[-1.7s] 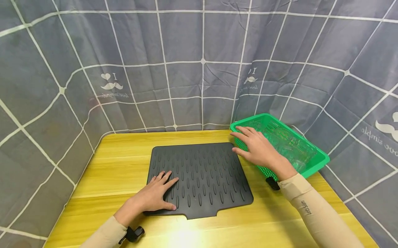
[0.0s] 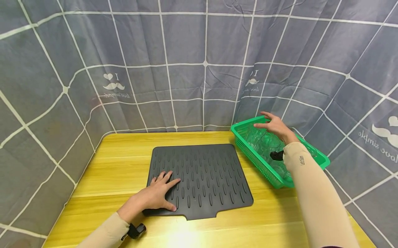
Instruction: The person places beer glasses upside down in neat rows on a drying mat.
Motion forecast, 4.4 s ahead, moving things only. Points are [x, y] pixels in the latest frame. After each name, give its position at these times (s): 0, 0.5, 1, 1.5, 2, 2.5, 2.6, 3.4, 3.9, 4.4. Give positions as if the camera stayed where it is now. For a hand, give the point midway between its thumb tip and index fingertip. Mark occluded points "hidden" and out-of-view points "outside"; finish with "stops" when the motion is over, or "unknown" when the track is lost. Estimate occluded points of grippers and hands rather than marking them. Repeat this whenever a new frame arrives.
clear ribbed beer glass: [256, 137] [256, 137] [256, 137] [256, 137] [256, 136] [256, 136] [255, 135] [251, 127] [250, 123] [247, 122]
right hand: [255, 118] [252, 123] [251, 127] [251, 129] unknown

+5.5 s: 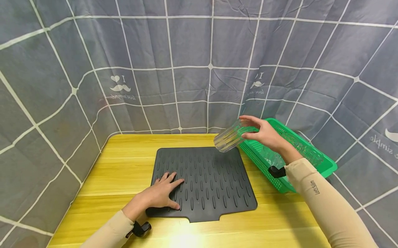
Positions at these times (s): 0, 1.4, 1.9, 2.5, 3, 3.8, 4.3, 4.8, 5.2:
clear ribbed beer glass: [232, 136] [216, 149] [209, 154] [202, 157] [202, 157] [199, 158] [188, 156] [179, 154] [175, 151]
left hand: [181, 193] [185, 168] [188, 163] [188, 160] [187, 161] [183, 158] [175, 153] [168, 150] [165, 147]
right hand: [238, 127] [226, 140] [221, 145] [216, 148] [216, 149] [219, 149] [230, 143] [239, 141] [246, 140]

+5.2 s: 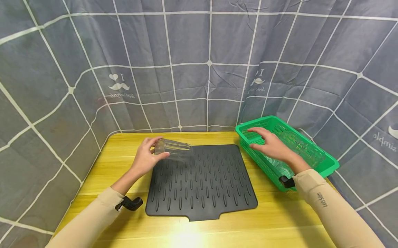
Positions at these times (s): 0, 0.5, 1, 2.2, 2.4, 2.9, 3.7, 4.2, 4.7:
left hand: [164, 145] [162, 142] [163, 139] [168, 137] [170, 138] [171, 138] [173, 138] [173, 140] [172, 142]
right hand: [246, 138] [254, 136] [258, 136] [261, 143] [262, 143] stops

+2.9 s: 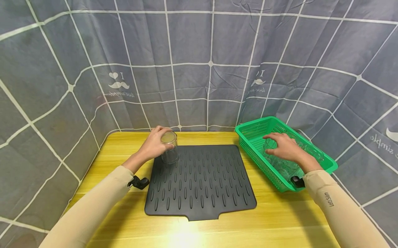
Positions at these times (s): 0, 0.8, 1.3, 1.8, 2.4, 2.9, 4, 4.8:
left hand: [171, 138] [172, 138] [172, 139] [171, 142] [176, 154] [182, 173] [185, 193] [185, 195]
right hand: [261, 145] [264, 145] [264, 145] [264, 146] [265, 146] [264, 146] [264, 145] [264, 135]

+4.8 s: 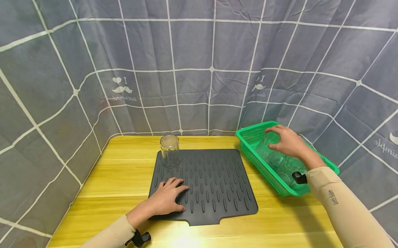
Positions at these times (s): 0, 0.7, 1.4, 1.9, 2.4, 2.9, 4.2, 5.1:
clear glass beer mug with handle: [267, 145] [264, 135] [258, 126] [251, 127] [243, 131] [239, 137] [227, 150] [216, 155]
right hand: [265, 139] [263, 127] [259, 117] [255, 119] [252, 122] [249, 127] [238, 141] [228, 147]

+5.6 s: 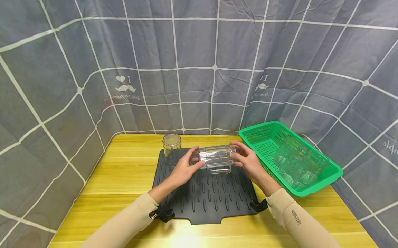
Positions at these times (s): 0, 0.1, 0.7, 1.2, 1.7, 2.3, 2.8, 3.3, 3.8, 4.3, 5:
clear glass beer mug with handle: [216, 157] [216, 157] [214, 155] [212, 151] [207, 148] [205, 149] [202, 148] [201, 150] stops
left hand: [199, 154] [198, 154] [201, 149] [205, 143] [203, 140] [202, 138] [202, 138] [202, 140] [201, 140] [202, 141] [205, 141]
right hand: [229, 148] [229, 149] [227, 151] [226, 152] [227, 155] [231, 161] [242, 154] [254, 146] [267, 136] [275, 134] [279, 131]

